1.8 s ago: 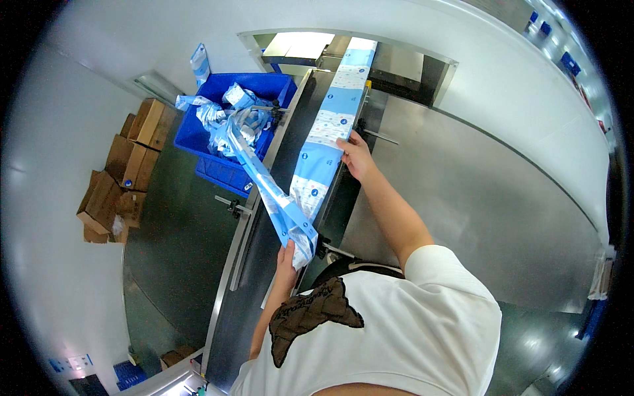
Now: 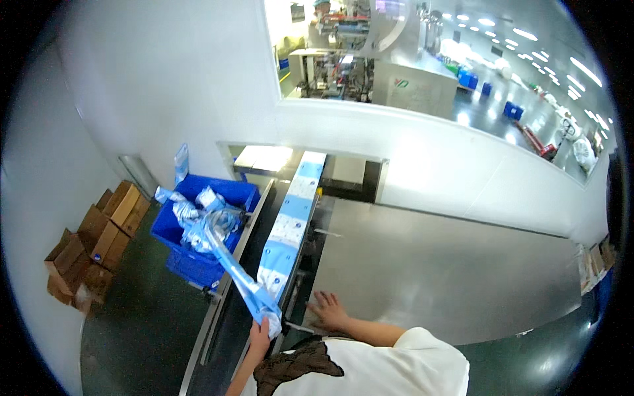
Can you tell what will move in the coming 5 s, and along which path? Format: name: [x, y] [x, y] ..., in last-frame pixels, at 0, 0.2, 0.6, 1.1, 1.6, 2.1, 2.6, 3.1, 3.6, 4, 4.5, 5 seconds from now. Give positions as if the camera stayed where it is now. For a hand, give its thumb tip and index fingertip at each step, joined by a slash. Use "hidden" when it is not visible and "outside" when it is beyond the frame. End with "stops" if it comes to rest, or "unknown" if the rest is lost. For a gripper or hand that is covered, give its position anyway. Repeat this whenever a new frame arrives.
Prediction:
long blue and white packaging film strip: [266, 295] [266, 294] [260, 290] [305, 227] [308, 227] [293, 230] [285, 256] [285, 248] [277, 252] [262, 247] [279, 222] [274, 233]
left hand: [265, 317]/[265, 311] [270, 319]/[266, 313] [269, 313]/[264, 310] [333, 297]/[335, 290] [347, 293]/[354, 290] [321, 279]/[331, 278] [270, 313]/[264, 301] [289, 268]/[284, 257] [279, 265]/[279, 263] [262, 261]/[257, 257] [279, 261]/[274, 253] [274, 263]/[270, 254]

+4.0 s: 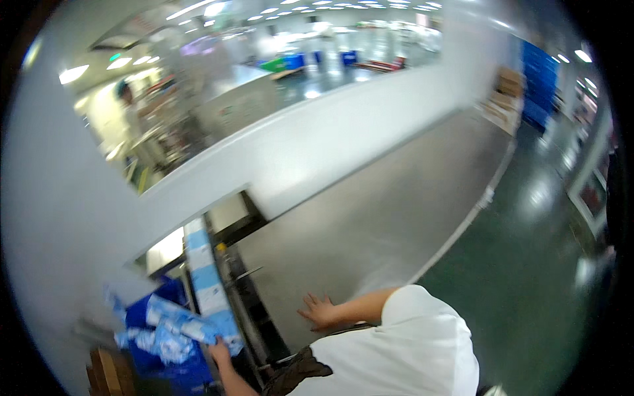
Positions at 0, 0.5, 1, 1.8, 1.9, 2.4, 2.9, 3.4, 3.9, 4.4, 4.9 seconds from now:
long blue and white packaging film strip: [208, 327] [205, 298] [208, 309] [214, 326] stops
left hand: [218, 337]/[213, 337] [231, 326]/[223, 324] [230, 331]/[222, 327] [231, 353]/[222, 348] [234, 352]/[227, 346] [236, 352]/[226, 348] [236, 354]/[221, 347] [234, 354]/[225, 346] stops
right hand: [314, 330]/[297, 311] [319, 330]/[308, 307] [324, 337]/[307, 308] [328, 335]/[313, 309] [331, 334]/[316, 307] unknown

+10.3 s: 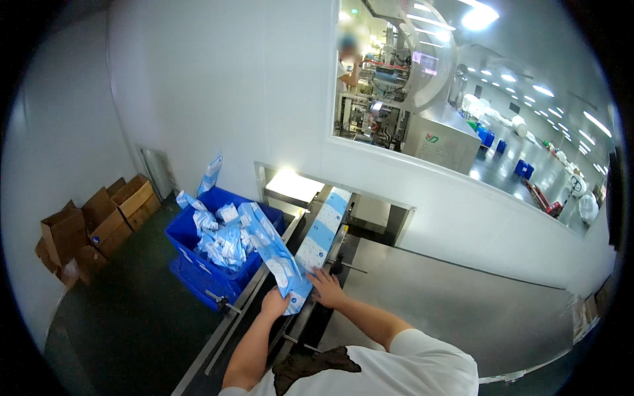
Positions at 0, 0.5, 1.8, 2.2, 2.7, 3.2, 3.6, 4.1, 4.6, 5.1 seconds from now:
long blue and white packaging film strip: [287, 274] [277, 272] [263, 302] [244, 314] [238, 297] [278, 286] [260, 307] [243, 317] [238, 281] [244, 313]
left hand: [290, 296]/[284, 291] [273, 300]/[269, 292] [267, 330]/[262, 323] [262, 346]/[254, 337] [245, 305]/[233, 294] [284, 298]/[278, 292] [268, 325]/[261, 321] [248, 325]/[251, 335] [241, 291]/[236, 280] [240, 342]/[244, 333]
right hand: [315, 296]/[309, 274] [336, 348]/[340, 326] [316, 295]/[306, 274] [310, 280]/[303, 271] [286, 301]/[290, 300] [271, 334]/[275, 331] [297, 332]/[292, 327] [303, 288]/[295, 275] [288, 314]/[286, 307] [314, 277]/[307, 268]

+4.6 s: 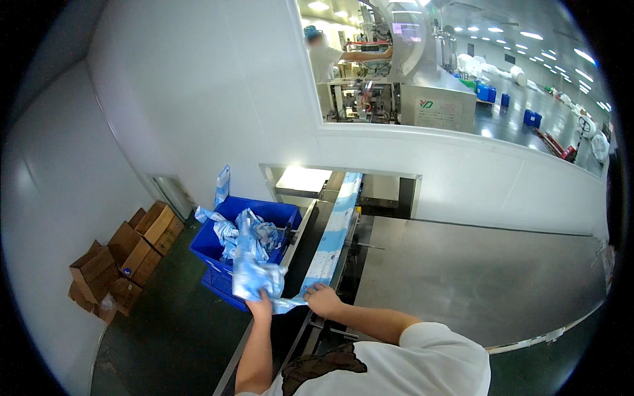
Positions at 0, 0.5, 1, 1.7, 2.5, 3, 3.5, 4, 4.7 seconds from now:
long blue and white packaging film strip: [260, 279] [268, 308] [244, 292] [263, 311] [269, 263] [293, 284] [261, 257] [296, 247] [288, 281]
left hand: [264, 288]/[257, 279] [267, 336]/[271, 327] [216, 307]/[232, 292] [277, 333]/[275, 321] [302, 266]/[284, 270] [299, 306]/[293, 302] [258, 243]/[267, 237] [326, 262]/[302, 260] [304, 305]/[294, 298]
right hand: [312, 303]/[310, 297] [332, 263]/[323, 255] [316, 283]/[322, 283] [322, 276]/[313, 269] [307, 287]/[311, 284] [342, 251]/[328, 242] [327, 268]/[327, 267] [325, 289]/[320, 276] [356, 290]/[355, 266]

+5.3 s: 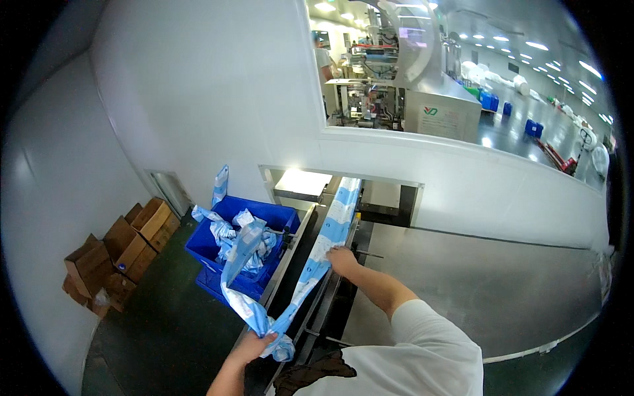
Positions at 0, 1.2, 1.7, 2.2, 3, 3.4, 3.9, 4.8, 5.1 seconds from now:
long blue and white packaging film strip: [272, 325] [275, 292] [273, 314] [268, 264] [281, 288] [276, 310] [273, 266] [281, 285] [284, 291]
left hand: [277, 334]/[269, 327] [306, 314]/[285, 299] [270, 326]/[269, 323] [241, 260]/[256, 246] [307, 317]/[291, 301] [283, 323]/[277, 320] [247, 258]/[263, 245] [313, 311]/[295, 296] [296, 328]/[286, 318]
right hand: [335, 261]/[331, 256] [326, 280]/[321, 273] [332, 267]/[333, 267] [319, 288]/[323, 288] [336, 256]/[325, 249] [338, 265]/[336, 259] [319, 282]/[326, 281] [322, 301]/[312, 290] [339, 251]/[331, 243]

